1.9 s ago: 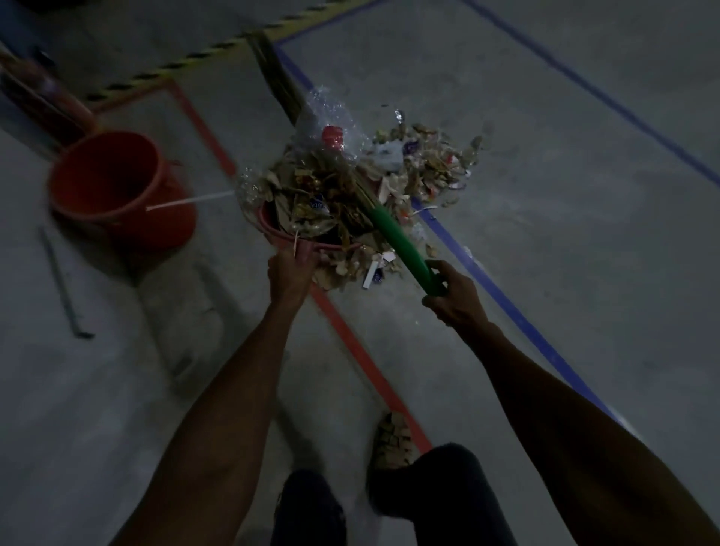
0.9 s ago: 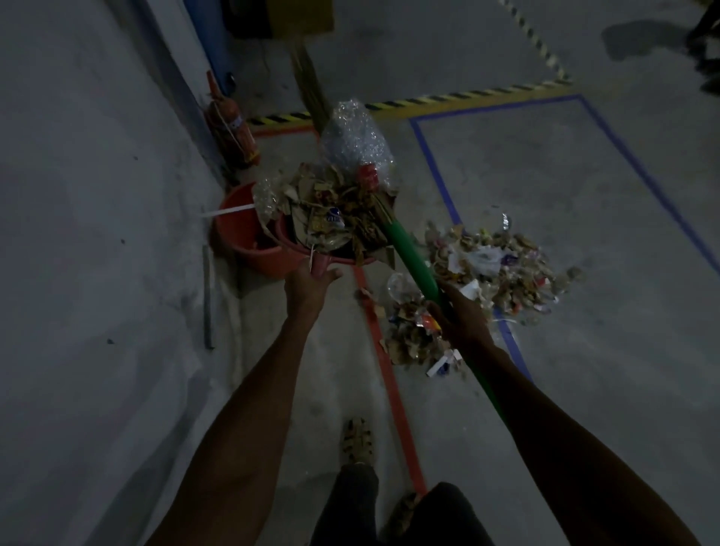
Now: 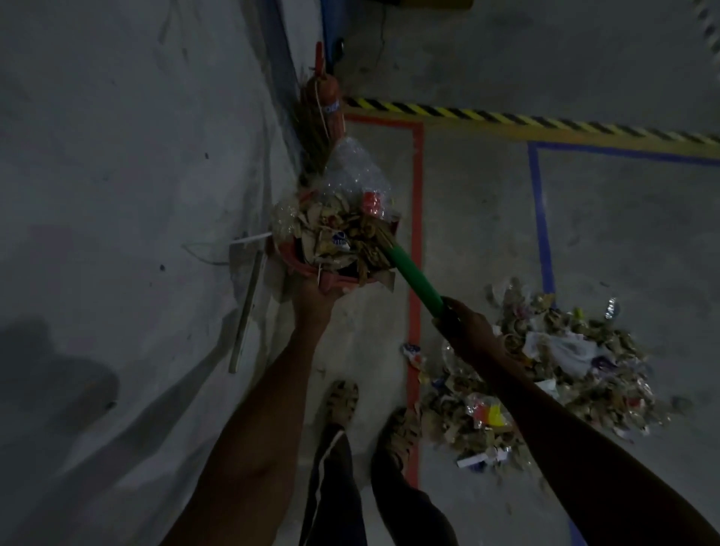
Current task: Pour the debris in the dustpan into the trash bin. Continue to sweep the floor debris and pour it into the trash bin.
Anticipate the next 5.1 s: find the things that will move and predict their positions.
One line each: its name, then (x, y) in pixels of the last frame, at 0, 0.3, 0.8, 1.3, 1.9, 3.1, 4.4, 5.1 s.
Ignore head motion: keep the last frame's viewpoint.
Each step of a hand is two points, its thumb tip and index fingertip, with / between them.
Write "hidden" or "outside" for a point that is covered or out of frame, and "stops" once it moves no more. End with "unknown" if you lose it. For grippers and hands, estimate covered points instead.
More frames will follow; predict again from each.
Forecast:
red plastic dustpan: (332, 257) (319, 249) (306, 256) (298, 238) (284, 227) (279, 201) (288, 209) (336, 338)
grass broom with green handle: (390, 248) (367, 251) (359, 246) (369, 247) (365, 252) (358, 247) (366, 271) (431, 393)
bunch of scraps with clear plastic wrapper: (338, 227) (324, 232) (316, 243) (322, 231) (316, 223) (329, 232) hidden hidden
left hand: (351, 284)/(326, 268) (336, 273)/(313, 263) (325, 275)/(305, 262) (321, 265)/(305, 249) (291, 244)/(294, 255) (285, 243)/(260, 231) (288, 257)/(277, 249) (345, 391)/(324, 379)
right hand: (437, 322)/(440, 300) (404, 306)/(406, 291) (390, 296)/(394, 285) (401, 296)/(406, 287) (394, 300)/(397, 292) (384, 295)/(387, 291) (387, 331)/(393, 326) (449, 480)/(457, 458)

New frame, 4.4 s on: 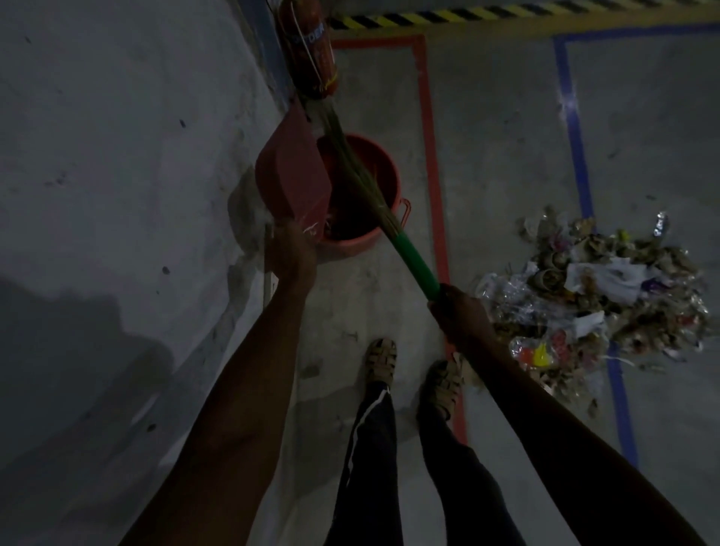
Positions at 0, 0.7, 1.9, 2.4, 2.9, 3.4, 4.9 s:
red plastic dustpan: (294, 175) (379, 322) (459, 368) (461, 422) (478, 452) (508, 442) (434, 415)
grass broom with green handle: (397, 234) (495, 364) (529, 409) (544, 479) (589, 496) (601, 448) (551, 416)
left hand: (304, 232)/(289, 224) (398, 376)/(371, 365) (453, 419)/(442, 412) (450, 478)/(440, 467) (472, 508)/(452, 493) (496, 475)/(480, 476) (414, 422)/(409, 401)
right hand: (432, 300)/(436, 292) (526, 453)/(529, 427) (538, 471)/(537, 465) outside/(560, 545) outside (592, 503)/(597, 490) (535, 452)/(550, 448)

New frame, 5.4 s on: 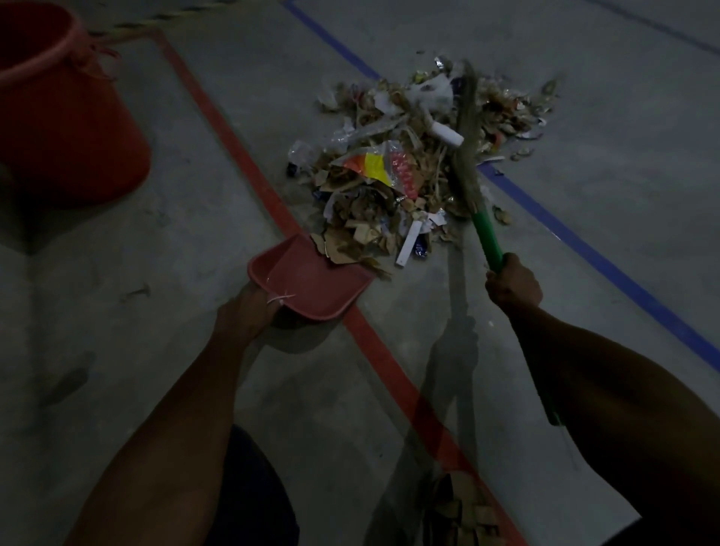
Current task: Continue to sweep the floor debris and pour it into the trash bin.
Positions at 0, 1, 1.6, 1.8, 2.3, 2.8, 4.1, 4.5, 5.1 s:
red plastic dustpan: (311, 279) (329, 258) (349, 249) (353, 225) (335, 138) outside outside outside outside
grass broom with green handle: (479, 214) (418, 254) (417, 254) (425, 233) (426, 138) outside outside outside outside
pile of cardboard and plastic scraps: (411, 152) (386, 157) (407, 129) stops
bunch of cardboard pieces and white paper: hidden (343, 223) (350, 217) (354, 195) (331, 134) (260, 36) outside outside outside
left hand: (283, 297)/(270, 285) (307, 272)/(294, 268) (333, 258)/(323, 260) (341, 236)/(330, 238) (315, 155)/(302, 163) outside outside outside outside
right hand: (491, 273)/(503, 265) (460, 320)/(468, 301) (463, 322)/(468, 301) (471, 302)/(477, 282) (487, 218)/(484, 203) outside outside outside outside

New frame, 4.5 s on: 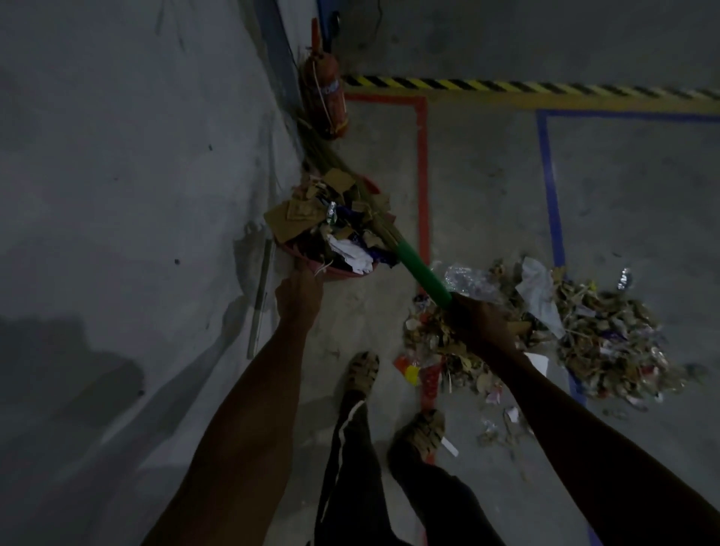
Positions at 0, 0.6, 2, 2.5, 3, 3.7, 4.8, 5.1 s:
red plastic dustpan: (328, 250) (309, 214) (325, 190) (408, 273) (398, 363) (370, 398) (417, 532) outside
grass broom with green handle: (401, 248) (377, 207) (413, 194) (528, 307) (502, 404) (443, 422) outside outside
pile of cardboard and plastic scraps: (546, 332) (546, 332) (546, 332) (546, 332) (546, 332) (546, 332) (569, 470) (601, 517)
bunch of cardboard pieces and white paper: (332, 222) (331, 214) hidden (337, 241) (337, 241) hidden hidden hidden
left hand: (320, 270)/(305, 270) (305, 227)/(305, 229) (315, 225)/(304, 224) (389, 306)/(375, 308) (395, 404)/(378, 404) (365, 430)/(351, 429) outside outside
right hand: (447, 315)/(446, 306) (409, 261)/(411, 254) (432, 264)/(437, 250) (521, 391)/(528, 382) (504, 472)/(504, 480) (450, 468)/(451, 474) outside outside

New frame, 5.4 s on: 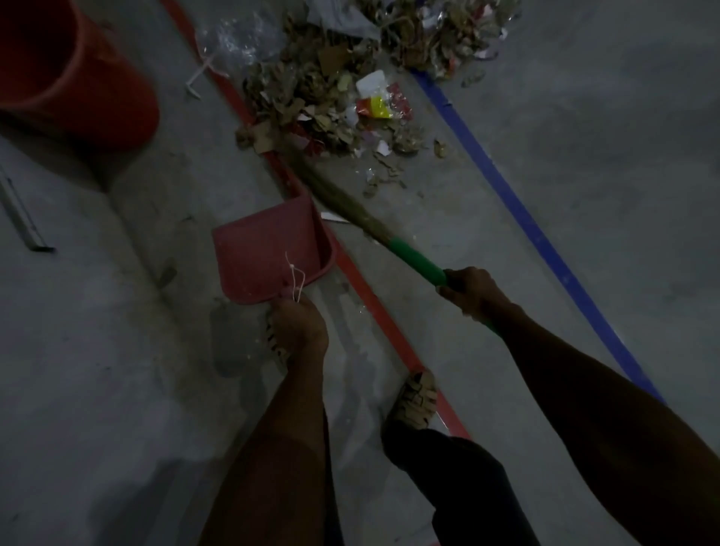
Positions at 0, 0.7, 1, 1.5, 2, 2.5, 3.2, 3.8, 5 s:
red plastic dustpan: (273, 251) (273, 225) (289, 180) (273, 151) (248, 101) (352, 4) outside (362, 6) (446, 35)
grass broom with green handle: (391, 242) (413, 159) (422, 147) (393, 205) (393, 92) outside (466, 14) (475, 25) (543, 48)
pile of cardboard and plastic scraps: (349, 68) (333, 63) (318, 43) (303, 38) (357, 45) (357, 45) (369, 18) (361, 22) (364, 29)
left hand: (297, 291)/(283, 306) (288, 275)/(272, 285) (286, 232)/(273, 241) (258, 199)/(242, 205) (236, 155)/(223, 165) (339, 58)/(321, 74) (373, 24)/(356, 35) (377, 55)/(357, 70) (458, 93)/(434, 108)
right hand: (443, 286)/(444, 283) (443, 232)/(450, 225) (427, 219)/(435, 223) (386, 242)/(393, 255) (394, 171)/(408, 174) (486, 40)/(488, 55) (479, 55)/(484, 65) (519, 61)/(521, 69) (581, 101)/(579, 107)

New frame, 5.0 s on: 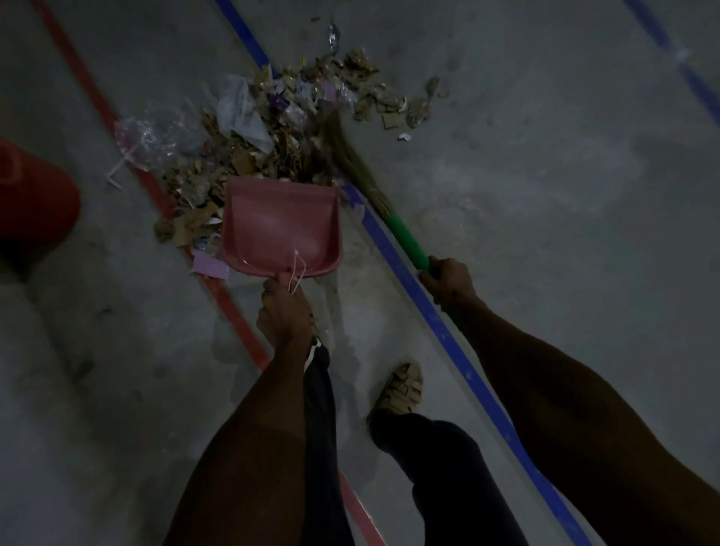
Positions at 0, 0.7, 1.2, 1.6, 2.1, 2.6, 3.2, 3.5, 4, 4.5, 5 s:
red plastic dustpan: (281, 227) (260, 186) (222, 112) (277, 108) (291, 103) (336, 97) (288, 116) (265, 115) (190, 39) (219, 4) (238, 26)
grass broom with green handle: (390, 218) (363, 185) (388, 77) (435, 76) (412, 97) (469, 102) (385, 140) (394, 121) (353, 43) outside (333, 53)
pile of cardboard and plastic scraps: (264, 146) (264, 130) (280, 121) (280, 121) (272, 114) (267, 148) (266, 129) (258, 125) (261, 194) (261, 194) (245, 113)
left hand: (291, 283)/(275, 290) (270, 244)/(258, 253) (256, 183)/(236, 191) (310, 164)/(292, 170) (330, 151)/(317, 161) (367, 147)/(350, 149) (329, 173)/(315, 182) (306, 172)/(295, 182) (239, 106)/(227, 119) (264, 62)/(254, 74) (280, 74)/(269, 85)
right hand: (421, 273)/(428, 270) (390, 240)/(393, 248) (403, 144)/(408, 148) (445, 125)/(450, 136) (442, 143)/(446, 149) (478, 142)/(484, 151) (417, 188)/(421, 185) (426, 179)/(434, 170) (378, 116)/(390, 109) (382, 61)/(391, 61) (377, 79)/(381, 80)

